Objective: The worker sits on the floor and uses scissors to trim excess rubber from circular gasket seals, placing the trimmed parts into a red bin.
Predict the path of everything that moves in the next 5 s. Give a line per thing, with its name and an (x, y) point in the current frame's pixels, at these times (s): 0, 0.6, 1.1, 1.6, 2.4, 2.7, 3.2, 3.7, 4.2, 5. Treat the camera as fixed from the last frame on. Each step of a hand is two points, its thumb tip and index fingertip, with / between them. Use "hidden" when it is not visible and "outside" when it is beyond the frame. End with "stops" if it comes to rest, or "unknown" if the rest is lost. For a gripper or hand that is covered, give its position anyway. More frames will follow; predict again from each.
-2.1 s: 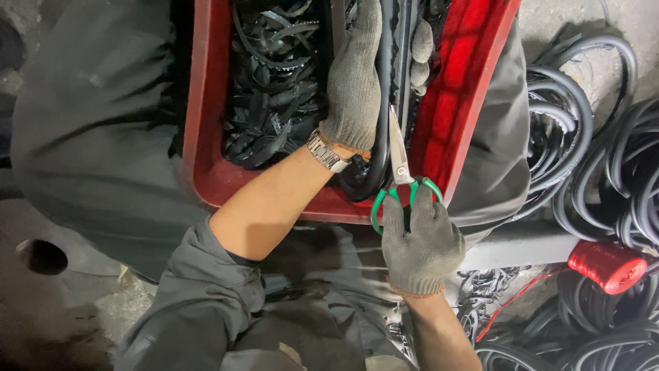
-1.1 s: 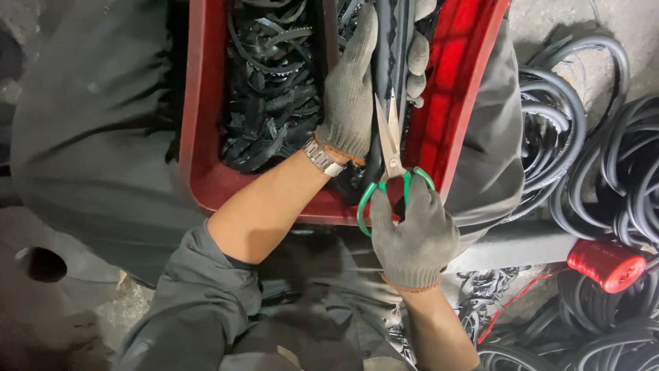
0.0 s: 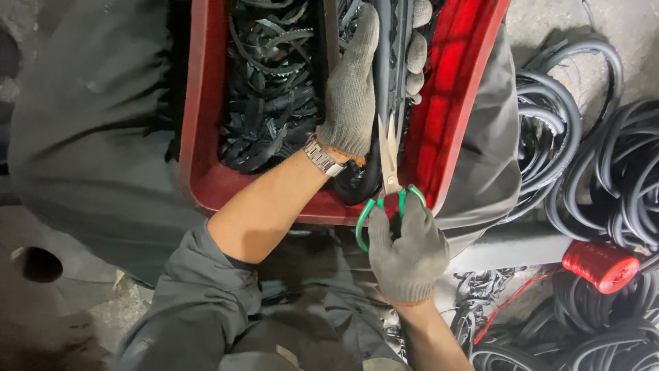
green-handled scissors: (390, 180) (430, 153) (388, 196) (394, 180) (387, 175) (383, 170) (391, 162) (396, 162) (393, 154) (401, 136)
black rubber gasket seal: (390, 82) (396, 85) (390, 81) (392, 68) (393, 49) (391, 53) (388, 61) (392, 62) (389, 62) (395, 50)
left hand: (369, 14)/(416, 28) (371, 20)/(428, 32) (371, 10)/(422, 25) outside outside outside (368, 24)/outside outside/(405, 15) outside/(409, 20) outside/(419, 25)
right hand: (376, 206)/(395, 199) (415, 180)/(422, 168) (376, 221)/(403, 201) (383, 207)/(403, 186) (373, 202)/(403, 186) (367, 193)/(400, 177) (376, 184)/(409, 166) (382, 185)/(412, 163) (377, 177)/(409, 160) (384, 162)/(414, 147)

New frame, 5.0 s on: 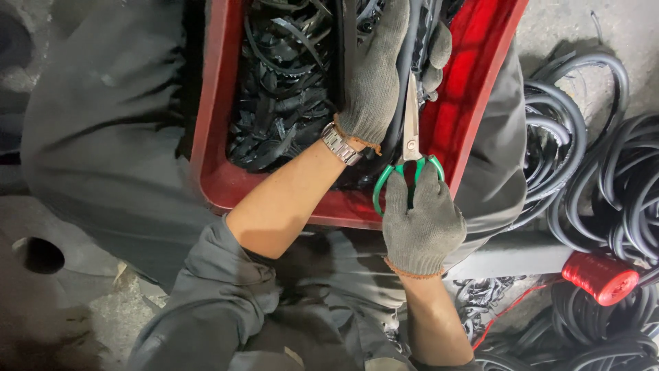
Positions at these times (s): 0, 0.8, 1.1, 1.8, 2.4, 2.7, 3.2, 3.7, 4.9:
green-handled scissors: (411, 146) (414, 125) (413, 121) (408, 180) (402, 179) (409, 163) (413, 154) (415, 156) (414, 162)
black rubber gasket seal: (410, 62) (407, 58) (406, 57) (419, 73) (416, 78) (421, 77) (416, 78) (414, 81) (423, 80)
left hand: outside/(435, 38) (392, 2)/(436, 28) outside/(439, 15) (406, 3)/(444, 29) (400, 16)/(448, 22) (404, 24)/(454, 29) (403, 19)/(456, 20) (398, 18)/(455, 38) (408, 27)/(459, 35)
right hand: (393, 172)/(424, 158) (396, 155)/(429, 139) (398, 151)/(425, 137) (390, 203)/(417, 187) (385, 203)/(411, 189) (389, 187)/(416, 180) (394, 179)/(420, 170) (402, 181)/(425, 168) (406, 188)/(421, 167)

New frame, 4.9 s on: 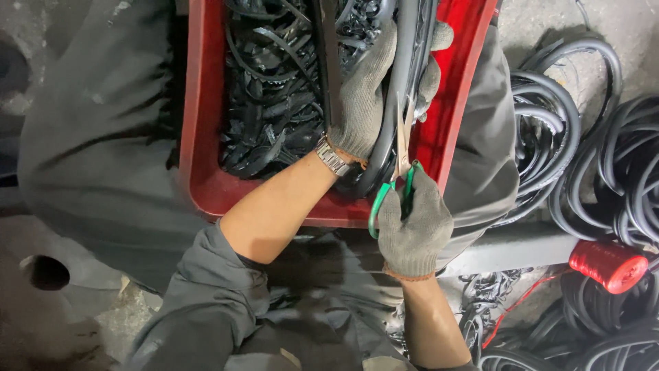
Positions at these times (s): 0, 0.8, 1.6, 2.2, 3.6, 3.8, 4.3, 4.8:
green-handled scissors: (403, 161) (400, 173) (398, 195) (390, 187) (397, 169) (394, 169) (401, 147) (396, 170)
left hand: (385, 29)/(437, 34) (382, 12)/(440, 33) (398, 0)/(436, 44) outside/(412, 28) (378, 11)/(417, 43) (377, 17)/(416, 35) (378, 18)/(424, 41) (378, 9)/(424, 39)
right hand: (396, 187)/(411, 165) (396, 195)/(404, 184) (390, 216)/(407, 199) (378, 210)/(398, 196) (385, 190)/(405, 178) (378, 194)/(404, 177) (385, 174)/(410, 162) (385, 193)/(403, 179)

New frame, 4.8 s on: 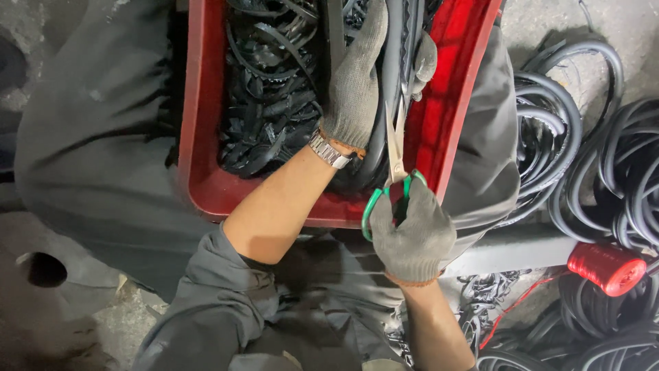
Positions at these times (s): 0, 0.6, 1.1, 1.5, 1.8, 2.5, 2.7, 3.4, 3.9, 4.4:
green-handled scissors: (396, 168) (397, 153) (395, 155) (398, 142) (404, 147) (402, 164) (408, 153) (420, 126) (428, 120) (437, 180)
black rubber gasket seal: (396, 72) (395, 71) (397, 71) (392, 72) (395, 76) (398, 76) (399, 79) (407, 77) (407, 74) (463, 57)
left hand: (379, 3)/(426, 34) (376, 5)/(422, 37) (382, 10)/(423, 40) (375, 15)/(420, 41) (377, 12)/(423, 40) (381, 14)/(424, 37) (383, 13)/(431, 28) (393, 28)/(424, 65) (386, 4)/(426, 44) outside
right hand: (385, 191)/(403, 177) (381, 178)/(405, 172) (380, 179)/(404, 168) (381, 167)/(410, 154) (392, 169)/(412, 159) (393, 190)/(412, 169) (397, 181)/(417, 163) (410, 154)/(424, 147) (418, 147)/(437, 135) (419, 201)/(439, 184)

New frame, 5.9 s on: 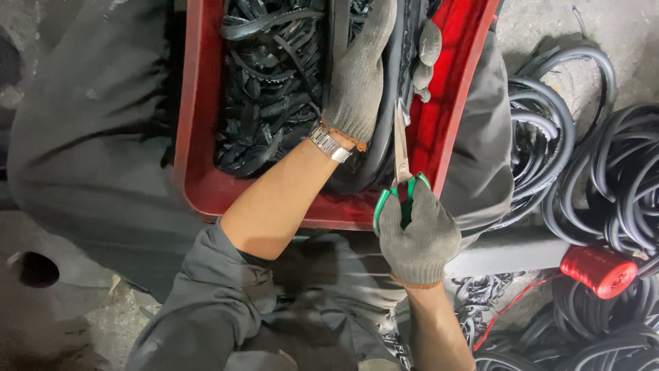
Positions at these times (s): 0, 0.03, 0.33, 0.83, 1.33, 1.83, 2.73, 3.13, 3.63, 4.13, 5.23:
green-handled scissors: (402, 169) (402, 170) (402, 169) (405, 157) (403, 160) (408, 156) (407, 167) (407, 161) (412, 144) (417, 123) (433, 179)
black rubber gasket seal: (395, 80) (395, 80) (398, 80) (401, 76) (404, 76) (405, 77) (400, 79) (401, 79) (403, 81) (405, 81) (479, 40)
left hand: outside/(430, 29) outside/(429, 29) outside/(429, 26) (388, 1)/(431, 30) (390, 2)/(431, 30) (387, 7)/(431, 35) (384, 7)/(430, 31) (385, 12)/(429, 42) (395, 16)/(430, 61) (398, 19)/(429, 56) outside
right hand: (393, 191)/(407, 182) (393, 192)/(408, 181) (393, 192)/(406, 182) (394, 181)/(412, 175) (389, 186)/(413, 171) (397, 179)/(410, 173) (399, 187)/(412, 177) (397, 185)/(414, 172) (400, 171)/(427, 156) (406, 154)/(423, 144) (414, 205)/(433, 186)

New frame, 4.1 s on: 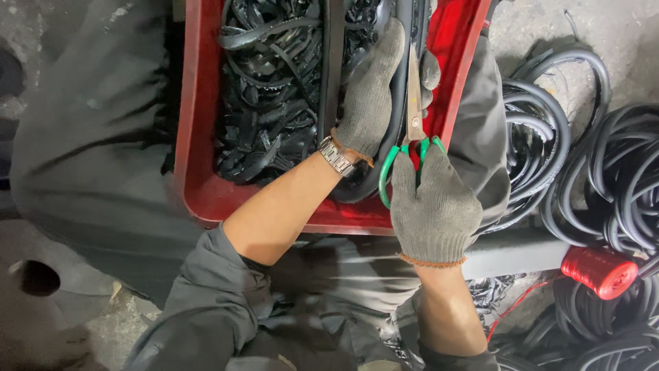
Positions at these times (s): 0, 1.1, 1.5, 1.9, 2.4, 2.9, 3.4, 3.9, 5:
green-handled scissors: (415, 124) (432, 178) (381, 158) (380, 148) (399, 153) (391, 150) (394, 142) (411, 161) (413, 176)
black rubber gasket seal: (403, 82) (475, 42) (387, 54) (383, 52) (383, 60) (394, 54) (395, 53) (394, 56) (391, 63)
left hand: (396, 22)/(427, 58) outside outside outside outside outside outside/(407, 8) outside/(418, 13) outside/(420, 4)
right hand: (405, 154)/(422, 144) (413, 204)/(432, 185) (367, 176)/(398, 164) (362, 173)/(392, 166) (387, 172)/(398, 168) (377, 170)/(404, 157) (382, 164)/(401, 161) (406, 184)/(416, 171) (416, 195)/(435, 176)

